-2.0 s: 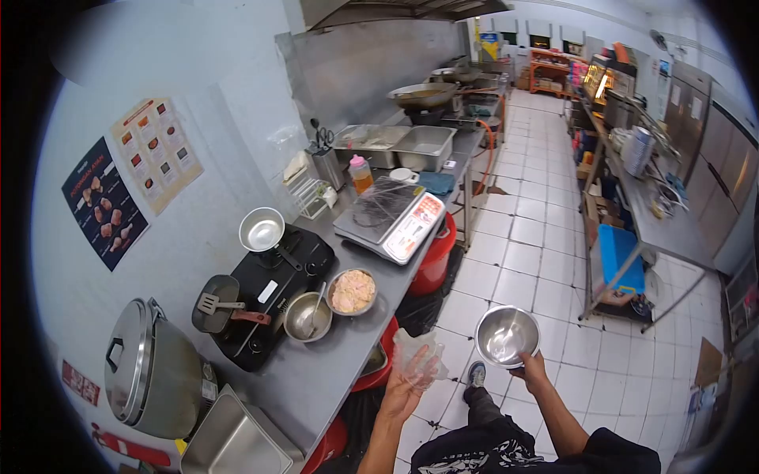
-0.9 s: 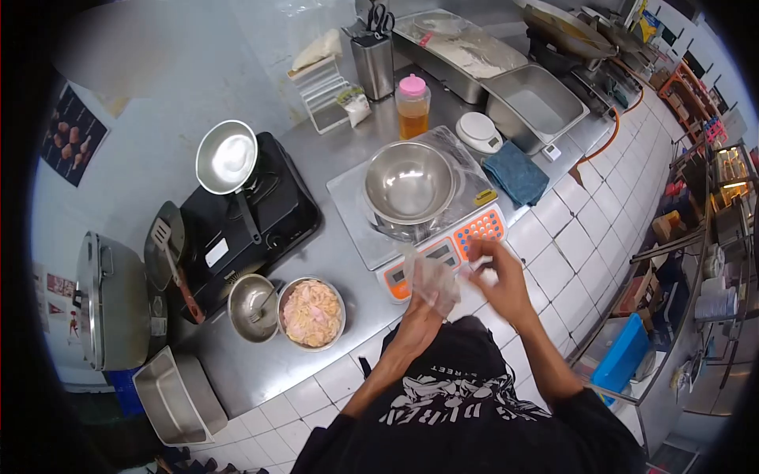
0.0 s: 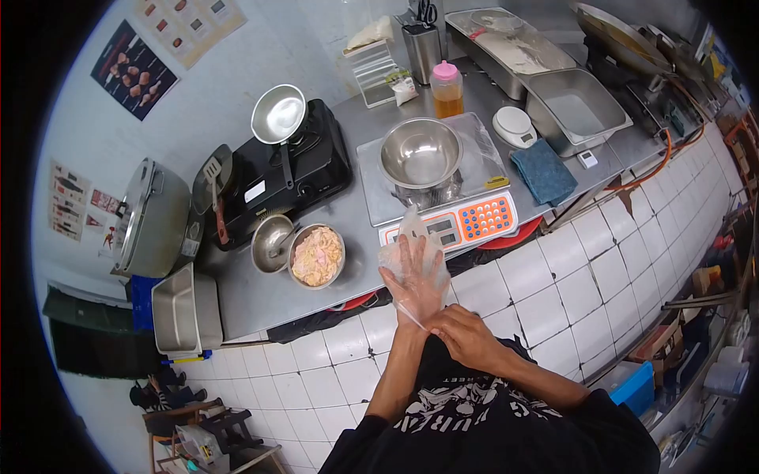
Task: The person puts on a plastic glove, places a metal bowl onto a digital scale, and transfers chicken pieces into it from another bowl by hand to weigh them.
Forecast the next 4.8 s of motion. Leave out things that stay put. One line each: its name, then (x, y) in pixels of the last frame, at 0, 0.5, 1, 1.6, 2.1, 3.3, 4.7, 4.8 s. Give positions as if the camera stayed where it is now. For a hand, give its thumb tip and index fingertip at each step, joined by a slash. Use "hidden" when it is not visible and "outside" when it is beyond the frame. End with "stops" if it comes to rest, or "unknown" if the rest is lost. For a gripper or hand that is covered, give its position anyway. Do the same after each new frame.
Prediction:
handful of raw chicken pieces: hidden hidden hidden hidden hidden (302, 262) (430, 168) (424, 170)
left hand: (379, 267)/(403, 238) (369, 276)/(401, 253) (350, 318)/(352, 299) (319, 276)/(299, 262) (332, 262)/(320, 233) (296, 248)/(294, 236) (414, 148)/(420, 132) (389, 138)/(396, 119)
right hand: (437, 332)/(433, 328) (432, 364)/(428, 358) (508, 218)/(519, 201) (528, 236)/(535, 224) (509, 219)/(520, 208) (526, 258)/(533, 255) (528, 303)/(534, 302) (527, 304)/(533, 303)

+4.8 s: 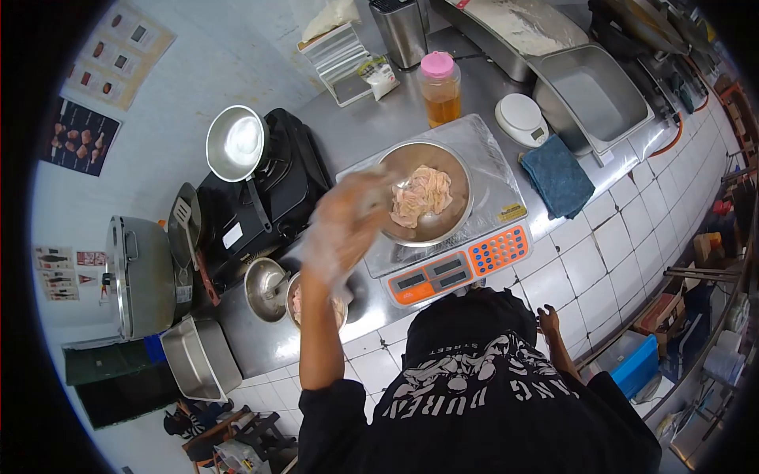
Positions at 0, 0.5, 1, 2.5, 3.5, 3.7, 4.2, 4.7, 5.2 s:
handful of raw chicken pieces: hidden hidden (318, 292) (423, 199) (423, 199) (423, 199) (423, 199) hidden hidden
handful of raw chicken pieces: hidden hidden hidden hidden (319, 293) (316, 291) (270, 302) (421, 180) (426, 197)
left hand: (380, 208)/(384, 177) (341, 302)/(318, 283) (321, 292)/(313, 280) (359, 223)/(357, 195) (327, 297)/(317, 284) (320, 299)/(313, 285) (273, 304)/(262, 286) (423, 211)/(419, 170) (313, 306)/(303, 293)
right hand: (539, 309)/(543, 304) (532, 301)/(537, 294) (533, 299)/(539, 289) (533, 309)/(539, 302) (530, 299)/(536, 291) (529, 297)/(535, 289) (528, 293)/(533, 285) (534, 303)/(541, 294) (529, 304)/(534, 298)

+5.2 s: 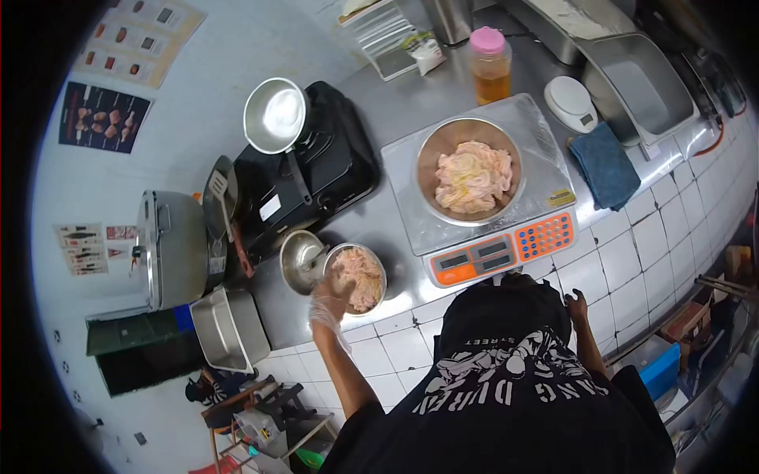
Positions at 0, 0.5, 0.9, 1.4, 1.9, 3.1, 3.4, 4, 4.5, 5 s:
handful of raw chicken pieces: hidden (359, 264) (356, 261) (332, 268) (466, 155) (476, 175) (476, 175) (476, 175) hidden hidden
handful of raw chicken pieces: hidden hidden hidden hidden hidden (353, 264) (347, 273) (303, 267) (465, 154) (469, 172)
left hand: (351, 282)/(341, 268) (368, 263)/(353, 256) (356, 267)/(348, 254) (333, 277)/(324, 258) (467, 186)/(465, 148) (366, 268)/(359, 259) (351, 278)/(346, 266) (306, 261)/(295, 247) (461, 171)/(462, 136) (376, 246)/(374, 238)
right hand: (566, 295)/(571, 289) (567, 279)/(574, 269) (567, 289)/(575, 279) (566, 282)/(572, 274) (572, 294)/(579, 288) (567, 289)/(574, 280) (569, 290)/(576, 282) (568, 286)/(574, 279) (570, 287)/(578, 278) (568, 297)/(573, 291)

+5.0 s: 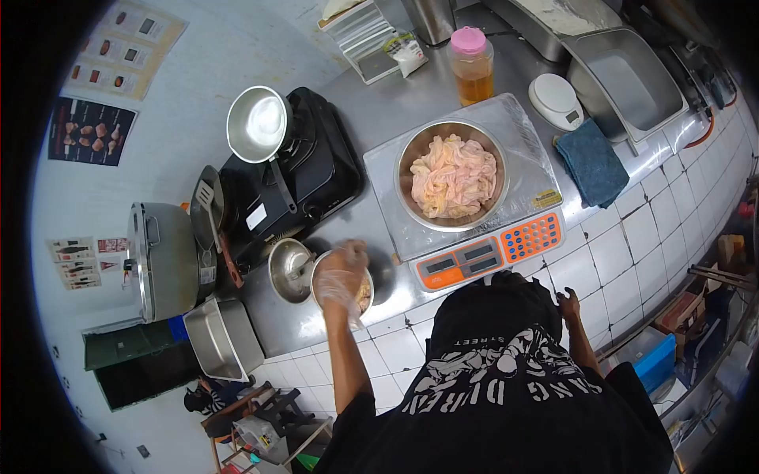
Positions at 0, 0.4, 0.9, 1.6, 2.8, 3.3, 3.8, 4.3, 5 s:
handful of raw chicken pieces: hidden hidden hidden (340, 280) (323, 281) (290, 257) (454, 159) (452, 173) (452, 173)
left hand: (360, 254)/(359, 246) (395, 261)/(397, 257) (383, 250)/(373, 240) (354, 286)/(335, 268) (325, 281)/(314, 267) (299, 256)/(282, 236) (456, 173)/(463, 143) (331, 270)/(325, 261) (357, 280)/(348, 265)
right hand: (559, 294)/(564, 288) (561, 279)/(568, 270) (559, 295)/(566, 288) (556, 296)/(563, 288) (558, 283)/(565, 274) (559, 285)/(566, 278) (564, 293)/(571, 286) (561, 289)/(567, 282) (556, 278)/(564, 268)

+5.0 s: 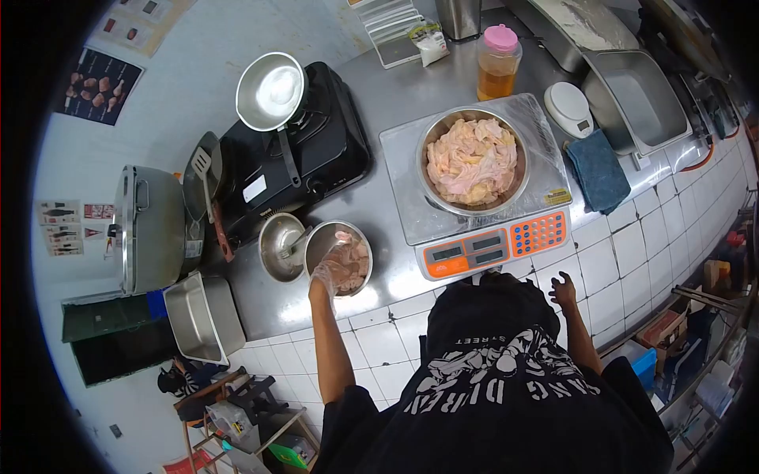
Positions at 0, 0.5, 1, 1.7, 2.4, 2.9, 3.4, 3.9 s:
handful of raw chicken pieces: (347, 260) (349, 258) (352, 261) (354, 269) (326, 219) (479, 155) stops
left hand: (356, 263)/(347, 247) (357, 278)/(340, 247) (375, 287)/(360, 244) (368, 257)/(367, 251) (319, 207)/(331, 187) (458, 147)/(449, 128) (370, 300)/(346, 273) (381, 281)/(356, 255)
right hand: (551, 280)/(559, 271) (551, 293)/(558, 286) (551, 292)/(558, 285) (553, 295)/(560, 288) (553, 291)/(559, 284) (556, 300)/(563, 294) (553, 291)/(559, 285) (551, 289)/(558, 281)

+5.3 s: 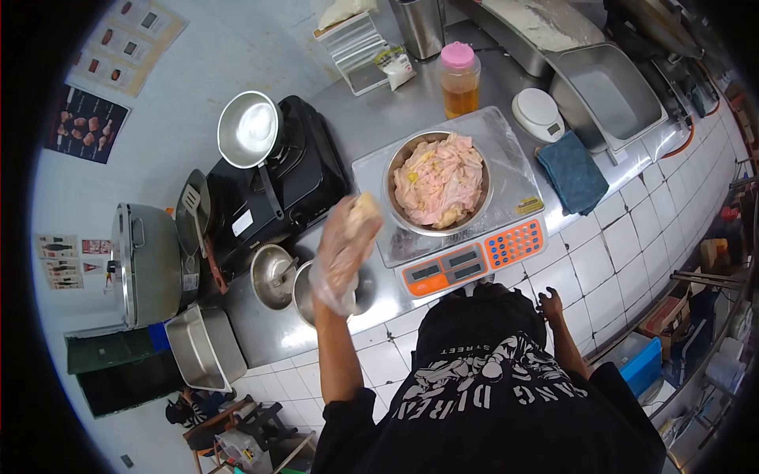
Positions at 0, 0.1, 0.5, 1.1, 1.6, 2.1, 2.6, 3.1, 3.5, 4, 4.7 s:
handful of raw chicken pieces: (362, 214) (414, 176) (434, 176) hidden hidden hidden hidden hidden hidden hidden hidden
left hand: (373, 219)/(354, 202) (418, 197)/(400, 171) (374, 173)/(366, 156) (404, 187)/(398, 163) (449, 178)/(451, 151) (374, 193)/(367, 179) (366, 279)/(381, 269) (376, 299)/(384, 291) (441, 226)/(417, 194) (471, 182)/(451, 144) (353, 234)/(348, 211)
right hand: (540, 294)/(546, 287) (541, 294)/(547, 287) (543, 303)/(549, 297) (541, 292)/(548, 284) (542, 300)/(549, 292) (542, 298)/(548, 291) (538, 301)/(543, 302) (535, 207)/(536, 210) (498, 275)/(504, 276) (507, 290)/(510, 288) (512, 286)/(514, 283)

